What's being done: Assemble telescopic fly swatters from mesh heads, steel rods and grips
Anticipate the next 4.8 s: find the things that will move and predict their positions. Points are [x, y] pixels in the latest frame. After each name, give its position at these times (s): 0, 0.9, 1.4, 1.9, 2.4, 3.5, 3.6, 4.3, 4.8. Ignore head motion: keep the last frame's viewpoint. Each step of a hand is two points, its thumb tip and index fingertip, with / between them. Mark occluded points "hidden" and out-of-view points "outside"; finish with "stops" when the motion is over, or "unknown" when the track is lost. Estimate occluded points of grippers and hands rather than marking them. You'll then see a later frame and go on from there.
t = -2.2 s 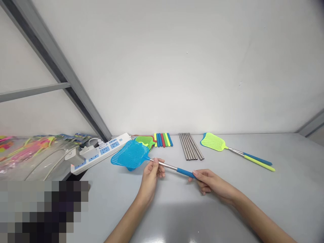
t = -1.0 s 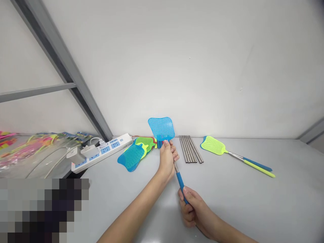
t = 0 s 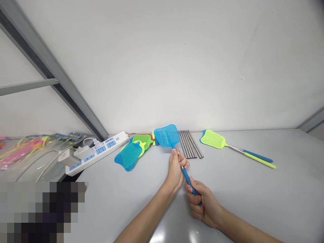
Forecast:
blue telescopic fly swatter: [178, 157] [165, 157] [164, 162] [168, 163] [169, 164] [176, 160] [177, 159] [190, 168] [195, 173]
left hand: [174, 148]/[180, 156] [163, 149]/[169, 151] [153, 147]/[160, 158] [158, 150]/[166, 161] [159, 151]/[167, 164] [163, 153]/[171, 149] [168, 154]/[175, 151] [187, 165]/[189, 177] [193, 172]/[191, 182]
right hand: [191, 176]/[191, 192] [188, 179]/[184, 194] [185, 185]/[186, 205] [185, 188]/[186, 202] [186, 187]/[188, 200] [201, 166]/[191, 162] [203, 165]/[195, 158] [199, 164]/[196, 170] [195, 171]/[200, 186]

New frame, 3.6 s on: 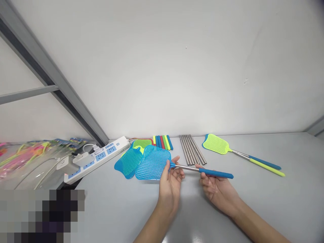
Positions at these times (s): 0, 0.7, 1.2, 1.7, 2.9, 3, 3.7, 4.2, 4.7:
blue telescopic fly swatter: [179, 167] [193, 177] [199, 182] [197, 183] [198, 182] [198, 181] [182, 173] [183, 175] [184, 175]
left hand: [170, 161]/[177, 157] [190, 174]/[192, 187] [196, 181]/[194, 193] [195, 181]/[196, 194] [194, 178]/[192, 190] [193, 178]/[192, 190] [180, 169]/[179, 182] [178, 168]/[185, 183] [182, 169]/[188, 184]
right hand: [207, 173]/[199, 165] [203, 172]/[199, 179] [199, 180]/[204, 197] [199, 181]/[205, 197] [198, 181]/[202, 194] [198, 180]/[202, 194] [186, 170]/[192, 182] [186, 172]/[189, 187] [187, 172]/[190, 186]

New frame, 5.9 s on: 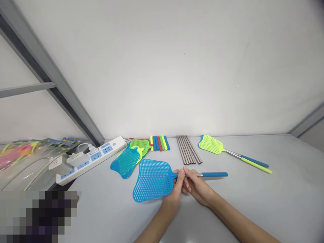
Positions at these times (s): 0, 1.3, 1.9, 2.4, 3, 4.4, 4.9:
right hand: [188, 166]/[189, 187] [183, 169]/[189, 184] [184, 169]/[190, 184] [184, 168]/[189, 184] [185, 167]/[188, 183] [182, 168]/[188, 181] [182, 166]/[188, 179]

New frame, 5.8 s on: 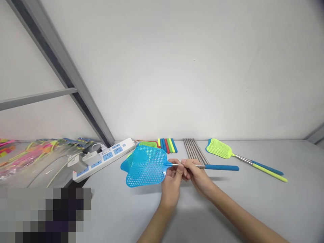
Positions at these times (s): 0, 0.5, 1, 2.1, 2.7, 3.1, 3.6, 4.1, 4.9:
blue telescopic fly swatter: [178, 165] [178, 164] [177, 166] [174, 166] [173, 164] [172, 163] [171, 162] stops
left hand: [182, 164]/[182, 167] [176, 167]/[181, 168] [174, 164]/[180, 175] [172, 161]/[172, 177] [170, 159]/[170, 175] [168, 158]/[168, 174] [167, 157]/[167, 172] [165, 156]/[165, 171] [165, 155]/[162, 169]
right hand: [182, 160]/[188, 176] [181, 160]/[183, 177] [182, 160]/[184, 179] [180, 161]/[187, 175] [182, 160]/[189, 172] [182, 159]/[189, 171] [183, 158]/[190, 170] [184, 158]/[190, 169] [184, 156]/[191, 168]

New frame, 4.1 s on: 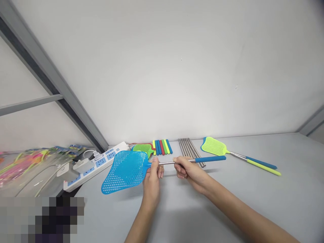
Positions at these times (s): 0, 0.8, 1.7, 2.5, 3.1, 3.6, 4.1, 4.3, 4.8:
left hand: [157, 159]/[157, 174] [156, 158]/[155, 173] [155, 157]/[152, 172] [151, 157]/[149, 171] [149, 157]/[146, 171] [148, 157]/[145, 171] stops
right hand: [176, 159]/[182, 170] [176, 158]/[183, 169] [179, 158]/[186, 168] [180, 156]/[188, 166] [180, 156]/[190, 165] [181, 155]/[190, 163] [183, 155]/[191, 163] stops

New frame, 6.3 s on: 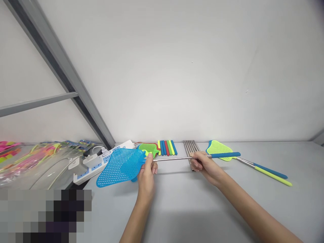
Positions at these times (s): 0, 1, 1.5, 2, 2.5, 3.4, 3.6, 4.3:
blue telescopic fly swatter: [168, 159] [167, 166] [167, 167] [163, 169] [158, 173] [157, 172] stops
left hand: [152, 155]/[148, 169] [147, 158]/[161, 162] [161, 159]/[174, 166] [178, 165]/[182, 185] [177, 167]/[176, 182] [172, 164]/[169, 178] [171, 164]/[168, 177] [170, 163]/[166, 177]
right hand: [191, 155]/[201, 165] [192, 158]/[192, 172] [191, 159]/[190, 174] [182, 165]/[187, 182] [182, 167]/[190, 179] [181, 163]/[189, 170] [182, 164]/[191, 169] [184, 163]/[193, 168]

